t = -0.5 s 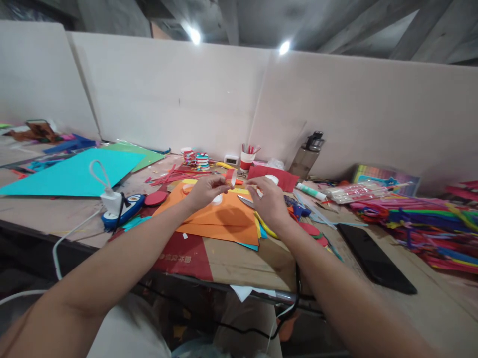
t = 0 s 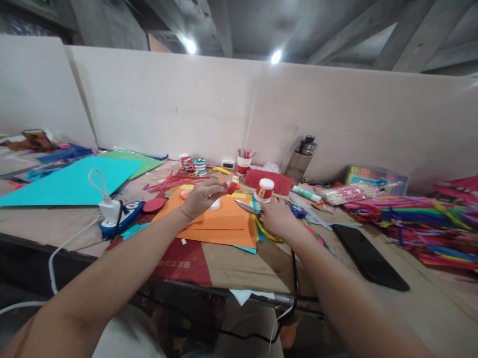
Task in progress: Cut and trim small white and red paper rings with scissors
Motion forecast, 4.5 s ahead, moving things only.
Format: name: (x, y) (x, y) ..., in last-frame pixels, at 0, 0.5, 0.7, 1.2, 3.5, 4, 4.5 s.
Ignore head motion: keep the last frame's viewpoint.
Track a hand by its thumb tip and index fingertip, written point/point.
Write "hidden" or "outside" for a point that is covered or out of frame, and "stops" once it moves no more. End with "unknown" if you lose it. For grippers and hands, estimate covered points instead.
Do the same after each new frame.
red and white paper ring: (232, 185) (229, 182) (228, 181) (236, 198) (225, 177) stops
yellow-handled scissors: (255, 215) (254, 212) (260, 194) (262, 185) hidden (245, 199) (245, 199)
left hand: (227, 193)/(228, 195) (227, 192)/(225, 193) (229, 192)/(224, 194) (234, 190)/(228, 198) (231, 172)/(225, 176) stops
right hand: (264, 211)/(263, 208) (267, 215)/(260, 205) (266, 201)/(264, 193) (246, 191)/(254, 178) unknown

